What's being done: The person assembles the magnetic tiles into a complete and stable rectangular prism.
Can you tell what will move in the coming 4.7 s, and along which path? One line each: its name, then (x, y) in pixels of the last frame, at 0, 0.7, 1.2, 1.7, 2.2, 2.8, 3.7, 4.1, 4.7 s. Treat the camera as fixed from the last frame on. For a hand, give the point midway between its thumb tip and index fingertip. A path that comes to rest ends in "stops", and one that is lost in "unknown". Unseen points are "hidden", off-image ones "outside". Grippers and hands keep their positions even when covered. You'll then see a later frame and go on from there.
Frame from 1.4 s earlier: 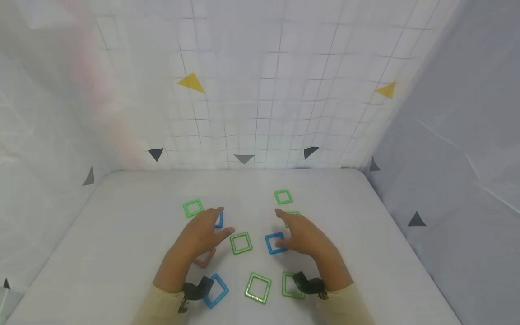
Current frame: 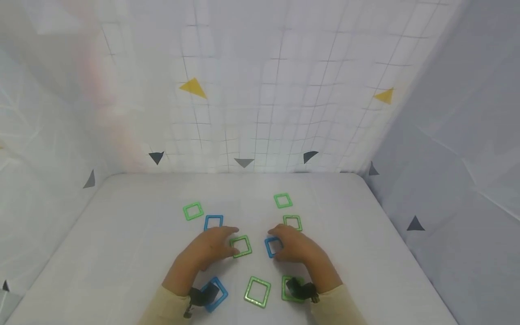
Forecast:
blue square magnetic tile: (275, 246) (275, 247) (272, 247) (268, 247) (266, 248) stops
left hand: (244, 243) (246, 250) (246, 251) (248, 251) (248, 250) (248, 250) (249, 251) (242, 250) (225, 254)
right hand: (278, 246) (278, 247) (276, 247) (271, 248) (268, 249) (266, 249) stops

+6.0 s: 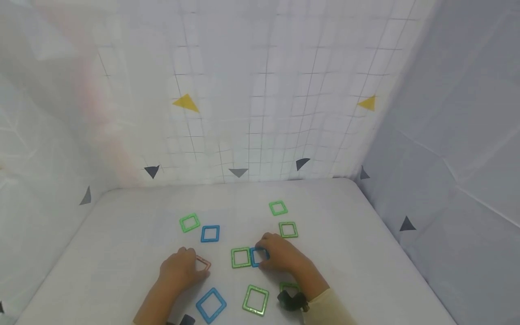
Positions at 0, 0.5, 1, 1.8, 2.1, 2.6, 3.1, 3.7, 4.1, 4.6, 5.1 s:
purple square magnetic tile: (199, 266) (203, 264) (210, 259) (222, 256) (225, 255) (230, 254) stops
left hand: (205, 272) (211, 271) (219, 267) (231, 264) (233, 261) (237, 259) (240, 258) (239, 253) stops
right hand: (262, 257) (262, 258) (263, 259) (262, 258) (263, 258) (263, 258) (262, 258) (262, 257) (263, 257) (264, 257) (264, 277)

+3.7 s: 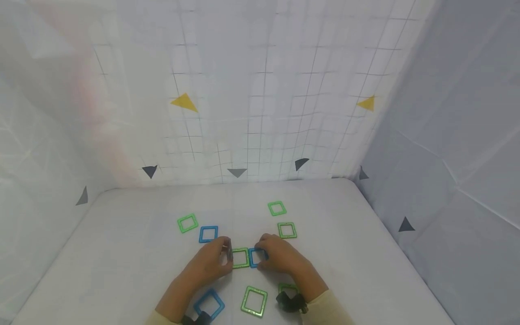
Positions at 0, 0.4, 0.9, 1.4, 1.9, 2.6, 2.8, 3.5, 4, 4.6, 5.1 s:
green square magnetic tile: (254, 302) (254, 302) (254, 302) (254, 302) (254, 299) (256, 283) (257, 277) (261, 260) (257, 261) (246, 263) (242, 264)
right hand: (261, 258) (261, 258) (263, 257) (263, 279) (263, 290) (260, 275) (262, 267) (267, 256) (260, 258) (251, 258) (247, 259)

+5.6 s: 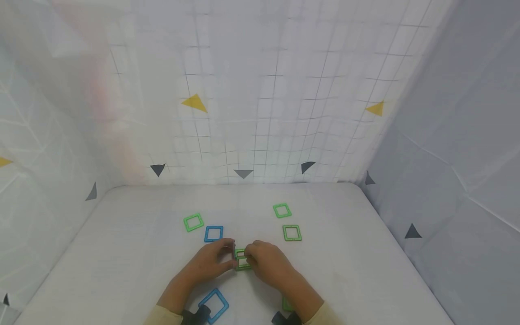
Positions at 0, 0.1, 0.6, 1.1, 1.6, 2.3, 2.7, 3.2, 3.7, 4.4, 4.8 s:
green square magnetic tile: (291, 302) (291, 302) (291, 302) (291, 302) (291, 302) (294, 300) (292, 295) (285, 280) (282, 270) (277, 261) (273, 261)
right hand: (251, 259) (251, 259) (256, 258) (274, 262) (290, 274) (296, 292) (294, 288) (291, 273) (287, 263) (283, 258) (279, 259)

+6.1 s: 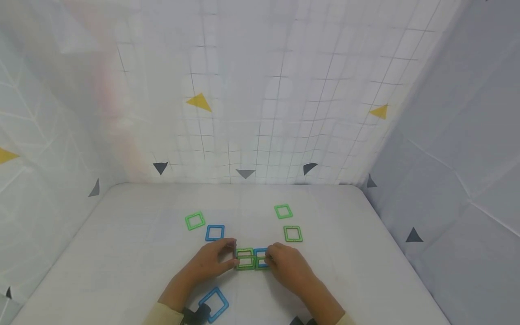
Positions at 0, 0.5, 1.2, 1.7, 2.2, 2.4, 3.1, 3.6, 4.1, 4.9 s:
blue square magnetic tile: (263, 257) (262, 262) (259, 268) stops
green square magnetic tile: (265, 263) (260, 269) (256, 275) stops
green square magnetic tile: (292, 234) (292, 234) (292, 234) (292, 234) (293, 234) (293, 235) (294, 237) (293, 238) (293, 239) (288, 245)
right hand: (270, 261) (267, 269) (261, 276) (285, 247) (296, 240) (295, 243) (299, 239) (300, 239) (301, 238) (299, 245)

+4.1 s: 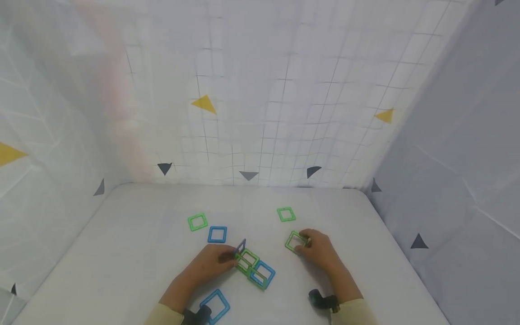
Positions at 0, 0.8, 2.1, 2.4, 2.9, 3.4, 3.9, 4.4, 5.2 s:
green square magnetic tile: (296, 242) (290, 248) (274, 260) (270, 259) (268, 257) (263, 256) (259, 252) (256, 250) (253, 250)
right hand: (303, 241) (301, 248) (283, 263) (280, 262) (277, 259) (271, 258) (267, 254) (263, 252) (259, 253)

